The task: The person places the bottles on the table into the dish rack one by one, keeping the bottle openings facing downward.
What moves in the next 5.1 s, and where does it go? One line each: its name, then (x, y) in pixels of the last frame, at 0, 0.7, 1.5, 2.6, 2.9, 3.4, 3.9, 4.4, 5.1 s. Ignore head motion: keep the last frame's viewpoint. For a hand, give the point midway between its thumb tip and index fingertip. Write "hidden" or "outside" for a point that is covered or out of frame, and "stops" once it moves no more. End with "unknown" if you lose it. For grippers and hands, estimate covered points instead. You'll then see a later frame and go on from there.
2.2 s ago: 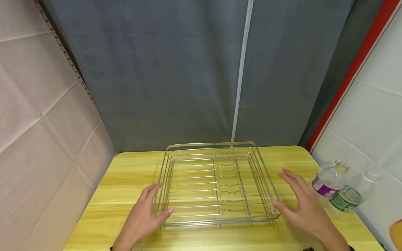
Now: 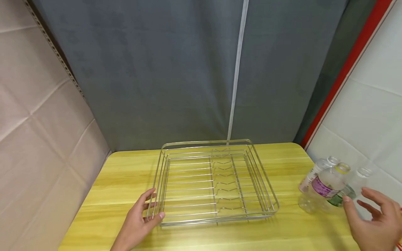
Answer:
clear plastic bottle with green label: (343, 195) (343, 195) (346, 191) (356, 190) (366, 189) (370, 187) (352, 186) (315, 182) (278, 171)
left hand: (159, 201) (158, 202) (157, 203) (157, 204) (157, 203) (156, 203) (153, 201) (150, 193) (161, 189)
right hand: (358, 194) (362, 191) (353, 190) (370, 189) (380, 185) (386, 182) (364, 178) (321, 178) (278, 170)

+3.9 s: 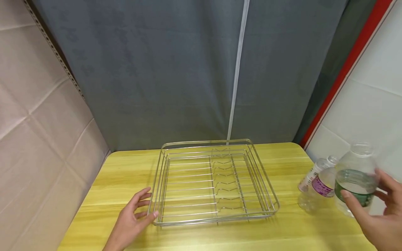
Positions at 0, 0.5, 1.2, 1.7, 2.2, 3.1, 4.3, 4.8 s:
clear plastic bottle with green label: (356, 186) (317, 181) (279, 171) (266, 170) (250, 169) (233, 178) (232, 179) (224, 172)
left hand: (154, 201) (151, 193) (161, 189) (174, 183) (188, 179) (210, 179) (215, 182) (208, 176)
right hand: (364, 178) (321, 178) (279, 170) (262, 170) (245, 170) (229, 181) (227, 183) (233, 174)

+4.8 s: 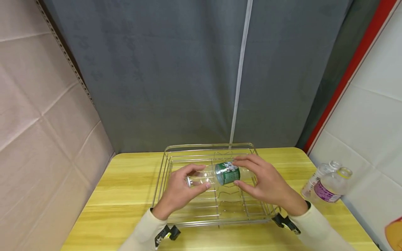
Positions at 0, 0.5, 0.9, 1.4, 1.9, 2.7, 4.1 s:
clear plastic bottle with green label: (225, 174) (220, 165) (218, 163) (221, 165) (224, 167) (224, 167) (201, 147)
left hand: (209, 178) (203, 175) (200, 174) (203, 178) (207, 181) (210, 183) (166, 179)
right hand: (234, 176) (241, 166) (242, 162) (241, 159) (242, 160) (239, 157) (207, 134)

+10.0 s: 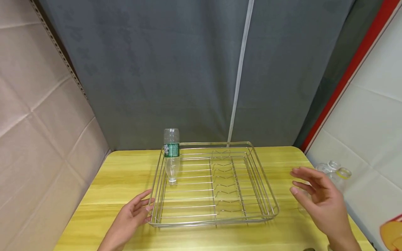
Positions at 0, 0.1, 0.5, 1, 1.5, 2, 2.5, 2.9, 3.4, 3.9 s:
clear plastic bottle with purple label: (324, 192) (324, 192) (324, 192) (324, 192) (324, 192) (323, 193) (326, 193) (325, 191) (317, 185) (306, 180)
left hand: (149, 200) (149, 201) (149, 201) (149, 202) (149, 201) (149, 202) (149, 201) (149, 202) (148, 199) (146, 193)
right hand: (298, 182) (304, 185) (332, 196) (346, 198) (330, 196) (326, 197) (327, 197) (326, 195) (321, 186) (309, 180)

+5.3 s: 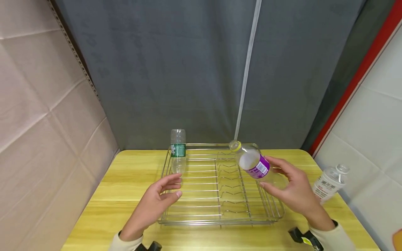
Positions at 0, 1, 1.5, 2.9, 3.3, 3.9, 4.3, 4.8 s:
clear plastic bottle with purple label: (261, 169) (239, 182) (231, 190) (223, 194) (220, 186) (215, 174) (213, 170) (216, 168)
left hand: (181, 184) (198, 178) (205, 182) (212, 195) (207, 189) (200, 182) stops
right hand: (263, 173) (244, 186) (235, 193) (232, 194) (237, 184) (243, 165) (243, 158) (240, 156)

